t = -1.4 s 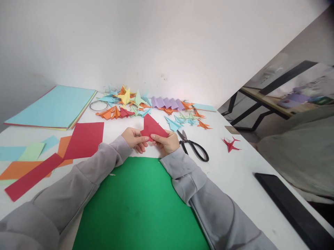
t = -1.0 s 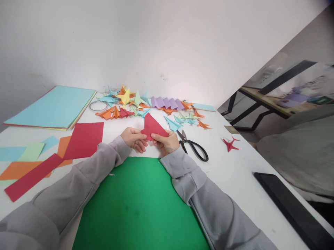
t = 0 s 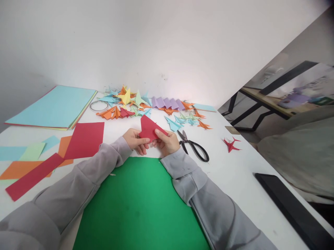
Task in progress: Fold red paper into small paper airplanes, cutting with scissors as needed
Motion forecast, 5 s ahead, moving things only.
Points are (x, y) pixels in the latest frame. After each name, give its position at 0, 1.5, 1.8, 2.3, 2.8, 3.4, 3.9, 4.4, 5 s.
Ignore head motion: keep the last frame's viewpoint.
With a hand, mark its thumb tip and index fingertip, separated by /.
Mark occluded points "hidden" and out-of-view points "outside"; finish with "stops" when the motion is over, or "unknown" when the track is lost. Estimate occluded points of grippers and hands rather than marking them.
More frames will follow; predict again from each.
right hand: (155, 131)/(153, 135) (151, 133)/(153, 146) (150, 133)/(153, 147) (149, 134)/(152, 148) (155, 128)/(158, 149) (154, 128)/(156, 151) (152, 131)/(154, 150) (166, 124)/(157, 146) (150, 133)/(151, 146)

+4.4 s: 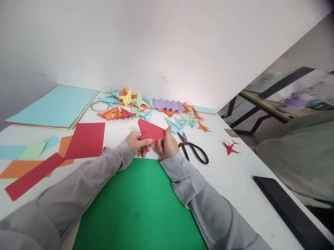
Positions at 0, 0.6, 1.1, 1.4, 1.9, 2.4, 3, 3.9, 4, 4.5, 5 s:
left hand: (158, 141)/(150, 145) (157, 143)/(150, 146) (155, 137)/(148, 145) (156, 135)/(147, 142) (154, 135)/(147, 139) (152, 131)/(147, 142) (144, 122)/(144, 136) (149, 126)/(142, 143) (149, 127)/(144, 140) (159, 145)/(151, 140) (158, 146)/(149, 144)
right hand: (167, 126)/(158, 147) (151, 134)/(152, 147) (152, 135)/(159, 152) (147, 140)/(149, 150) (143, 143)/(146, 153) (140, 145)/(144, 155) (143, 141)/(147, 153) (143, 141)/(145, 150) (148, 136)/(145, 147) (153, 132)/(154, 149) (158, 128)/(155, 148)

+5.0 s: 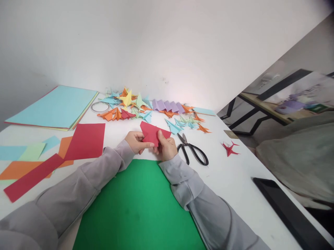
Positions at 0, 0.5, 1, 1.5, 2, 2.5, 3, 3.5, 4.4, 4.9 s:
folded red paper: (153, 133) (153, 134) (151, 132) (149, 128) (148, 128) (148, 128) (148, 130) (145, 123) (152, 131) (152, 132)
left hand: (159, 147)/(149, 145) (156, 144)/(148, 145) (156, 143)/(148, 144) (154, 135)/(139, 141) (150, 130)/(135, 140) (132, 115)/(138, 130) (156, 140)/(147, 137) (145, 129)/(140, 131) (151, 134)/(143, 138) (150, 129)/(145, 139)
right hand: (159, 129)/(155, 149) (177, 126)/(161, 139) (169, 125)/(157, 140) (146, 137)/(145, 146) (147, 138)/(145, 145) (148, 137)/(147, 146) (148, 141)/(148, 148) (153, 133)/(152, 136) (150, 137)/(155, 137) (153, 134)/(154, 137)

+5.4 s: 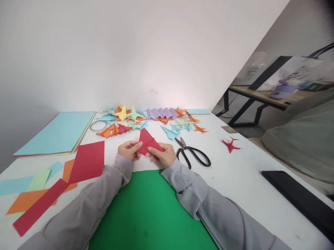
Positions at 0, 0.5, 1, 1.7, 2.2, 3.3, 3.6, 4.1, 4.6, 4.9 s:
folded red paper: (148, 142) (150, 151) (151, 149) (145, 155) (145, 159) (144, 166) stops
left hand: (145, 141)/(140, 145) (148, 145)/(145, 146) (147, 143)/(145, 144) (143, 147)/(143, 140) (143, 152)/(142, 149) (139, 162)/(138, 162) (140, 162)/(136, 165) (139, 163)/(139, 164) (139, 159)/(140, 162) (140, 157)/(141, 160)
right hand: (147, 147)/(150, 154) (148, 148)/(147, 146) (150, 143)/(151, 153) (149, 148)/(149, 143) (148, 150)/(145, 148) (150, 160)/(149, 161) (150, 161)/(150, 163) (150, 163)/(151, 161) (149, 160)/(150, 161) (150, 156)/(149, 159)

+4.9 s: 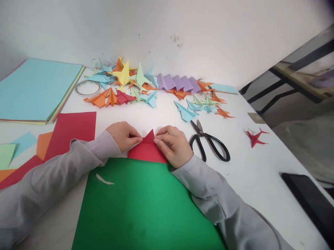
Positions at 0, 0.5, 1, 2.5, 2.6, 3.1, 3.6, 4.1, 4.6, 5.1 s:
left hand: (141, 138)/(141, 141) (141, 138)/(140, 140) (142, 137)/(141, 140) (141, 138)/(141, 140) (142, 138)/(140, 141) (142, 139)/(149, 138) (144, 140)/(149, 139) (145, 140)/(143, 137) (145, 136)/(143, 137) (138, 141)/(141, 143)
right hand: (155, 139)/(153, 142) (153, 139)/(153, 141) (152, 138)/(154, 142) (151, 139)/(155, 141) (151, 139)/(155, 141) (152, 140)/(154, 139) (151, 141)/(151, 137) (149, 142)/(152, 131) (150, 137)/(153, 141) (150, 138)/(154, 141)

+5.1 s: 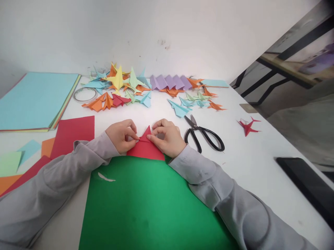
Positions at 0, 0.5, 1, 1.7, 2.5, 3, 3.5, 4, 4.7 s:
folded red paper: (146, 147) (147, 148) (147, 149) (147, 149) (147, 149) (146, 148) (145, 147) (143, 145) (156, 142)
left hand: (136, 139)/(139, 142) (135, 142)/(137, 144) (135, 143)/(140, 142) (135, 143)/(146, 143) (137, 144)/(149, 142) (135, 144)/(145, 141) (134, 146)/(145, 140) (142, 139)/(139, 133) (158, 133)/(150, 130)
right hand: (147, 136)/(151, 139) (148, 137)/(153, 140) (147, 137)/(154, 139) (150, 134)/(153, 138) (151, 135)/(147, 130) (148, 140)/(147, 130) (149, 139)/(146, 133) (148, 138)/(145, 131) (158, 132)/(158, 132)

